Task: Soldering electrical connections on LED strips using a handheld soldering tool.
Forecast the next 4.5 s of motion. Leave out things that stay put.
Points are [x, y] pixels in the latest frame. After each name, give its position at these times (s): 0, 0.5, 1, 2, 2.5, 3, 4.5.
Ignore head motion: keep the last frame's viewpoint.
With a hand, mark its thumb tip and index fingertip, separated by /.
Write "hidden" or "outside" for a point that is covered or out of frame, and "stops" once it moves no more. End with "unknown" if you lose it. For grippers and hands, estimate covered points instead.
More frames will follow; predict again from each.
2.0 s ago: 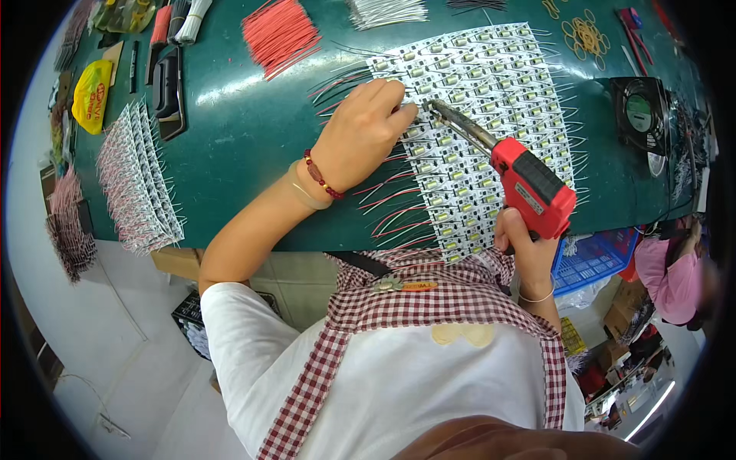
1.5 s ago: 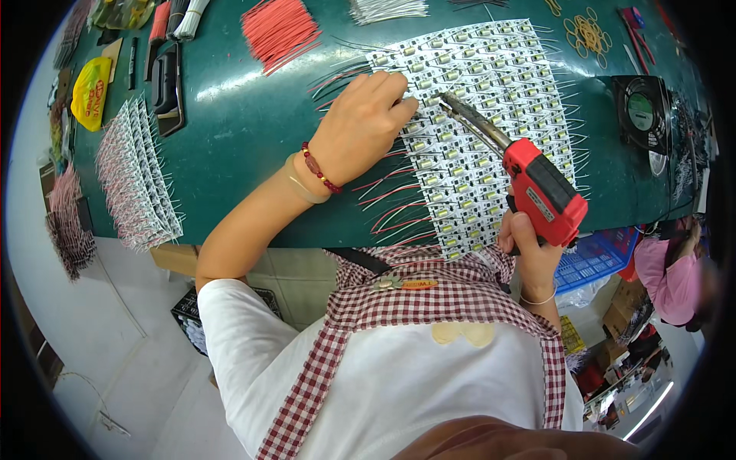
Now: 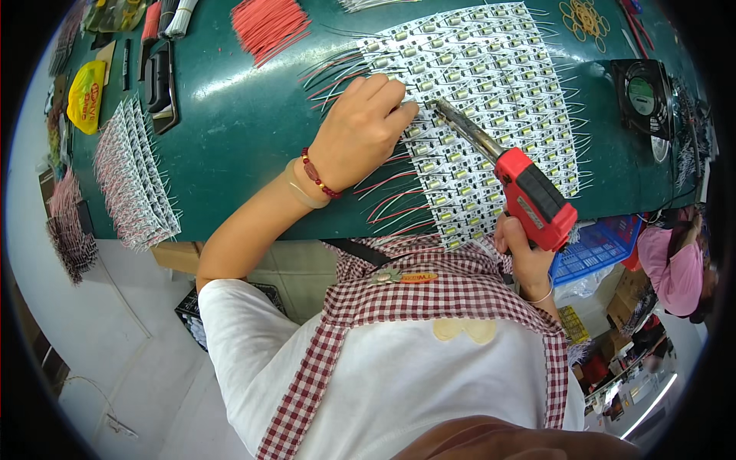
red soldering gun: [526, 191] [533, 194] [529, 212] [532, 218] [526, 229] [530, 231] [542, 236]
left hand: [397, 120]/[416, 109] [399, 119]/[414, 109] [404, 134]/[419, 125] [409, 132]/[420, 124] [414, 150]/[431, 143] [417, 151]/[429, 143] [394, 187]/[411, 178]
right hand: [506, 219]/[505, 207] [507, 225]/[509, 198] [507, 240]/[508, 209] [505, 244]/[506, 213] [504, 254]/[497, 256] [501, 253]/[496, 249] [512, 261]/[516, 228]

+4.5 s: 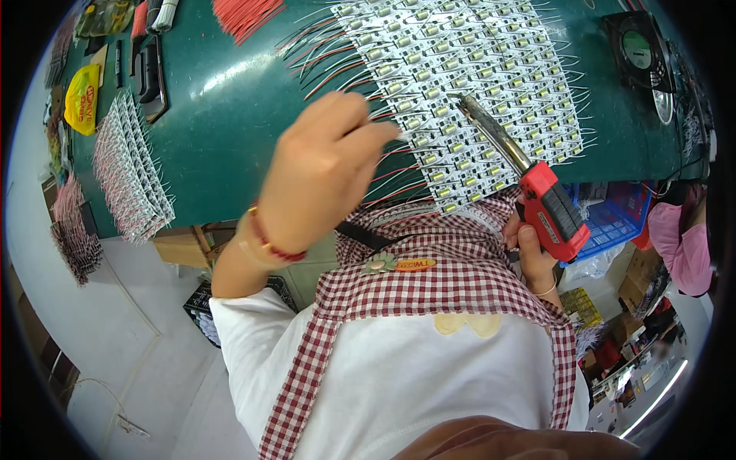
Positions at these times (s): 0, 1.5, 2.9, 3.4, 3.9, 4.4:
red soldering gun: [546, 200] [529, 213] [532, 223] [537, 231] [526, 238] [524, 239]
left hand: [375, 146]/[391, 133] [409, 127]/[418, 118] [409, 144]/[427, 132] [424, 159]/[440, 151] stops
right hand: [515, 229]/[518, 193] [501, 236]/[502, 222] [504, 247]/[504, 235] [508, 254]/[508, 244] [498, 259]/[501, 249] [502, 260]/[505, 250]

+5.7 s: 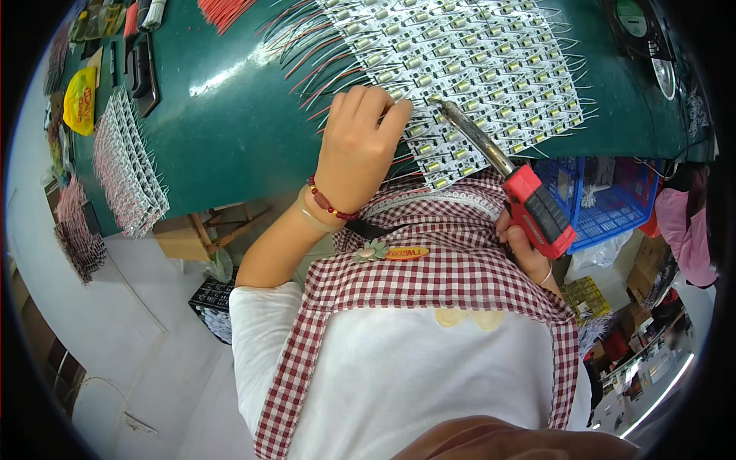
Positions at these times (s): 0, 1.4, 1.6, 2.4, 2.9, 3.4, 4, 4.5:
red soldering gun: [530, 202] [539, 232] [536, 232] [537, 235] [536, 244] [531, 245] [536, 245] [528, 238]
left hand: [393, 118]/[406, 106] [412, 151]/[427, 141] [413, 149]/[428, 139] [411, 150]/[424, 139] [418, 165]/[435, 157] stops
right hand: [502, 227]/[499, 213] [514, 256]/[513, 249] [507, 254]/[508, 248] [512, 255]/[513, 247] [515, 261]/[518, 254] [507, 261]/[511, 256] [514, 260]/[516, 257] [510, 253]/[510, 248]

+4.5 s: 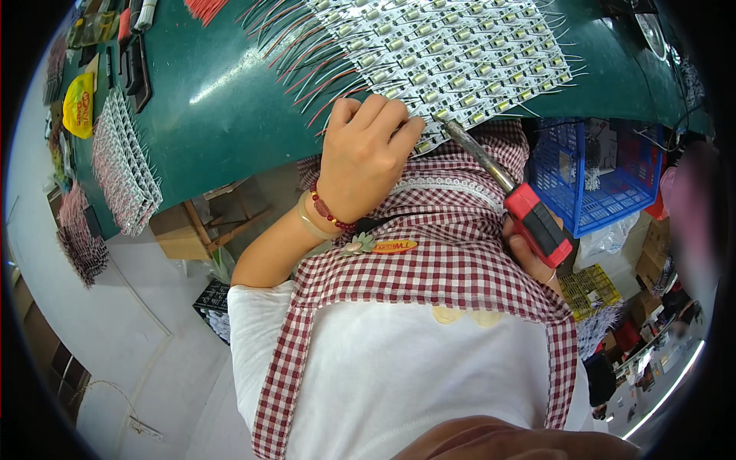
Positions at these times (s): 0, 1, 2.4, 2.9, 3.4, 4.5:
red soldering gun: [530, 215] [528, 214] [684, 132] [630, 162] [623, 176] [538, 223]
left hand: [401, 133]/[418, 125] [405, 133]/[420, 124] [390, 161]/[407, 157] [415, 141]/[426, 136] [403, 145]/[408, 142] [417, 148]/[431, 139]
right hand: [511, 233]/[511, 226] [508, 237]/[508, 224] [672, 122]/[669, 112] [607, 172]/[594, 177] [599, 199]/[596, 152] [513, 238]/[517, 232]

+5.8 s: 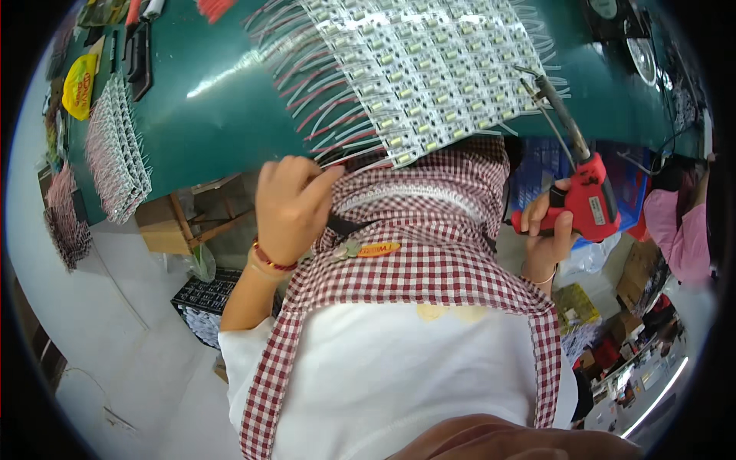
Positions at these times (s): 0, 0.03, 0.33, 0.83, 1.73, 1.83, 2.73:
red soldering gun: [587, 193] [592, 183] [615, 105] [635, 123] [643, 87] [641, 81] [634, 79]
left hand: [326, 179]/[343, 165] [312, 181]/[329, 167] [308, 7]/outside outside outside outside [253, 3]/[246, 3]
right hand: [568, 217]/[557, 177] [575, 207]/[562, 168] [603, 127]/[577, 85] [625, 141]/[610, 107] [631, 106]/[611, 68] [627, 102]/[606, 63] [618, 99]/[597, 62]

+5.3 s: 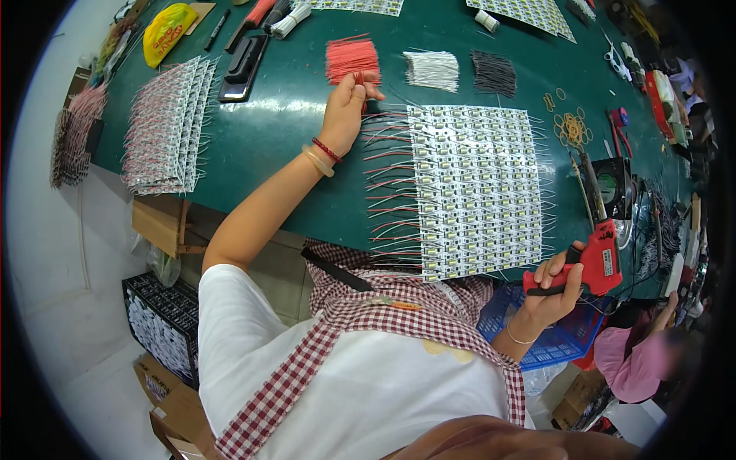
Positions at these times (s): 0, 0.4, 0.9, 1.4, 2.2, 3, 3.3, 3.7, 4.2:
red soldering gun: [599, 254] [598, 252] [562, 235] [497, 222] [504, 223] [525, 218] [527, 217] [557, 218] [545, 172]
small bunch of red wires: [360, 82] [366, 88] [420, 161] [442, 193] [471, 241] [480, 240] [483, 241] [457, 183] [424, 110]
left hand: [361, 82]/[374, 78] [365, 91]/[374, 88] [412, 162]/[419, 159] [462, 245]/[462, 244] [470, 246]/[467, 246] [476, 242]/[476, 242] [476, 241]/[482, 236] [447, 181]/[456, 181] [405, 105]/[418, 101]
right hand: [580, 265]/[578, 240] [581, 264]/[578, 239] [526, 247]/[533, 230] [474, 246]/[494, 222] [477, 244]/[488, 232] [499, 239]/[502, 223] [503, 238]/[502, 225] [538, 237]/[530, 219] [530, 188]/[522, 184]

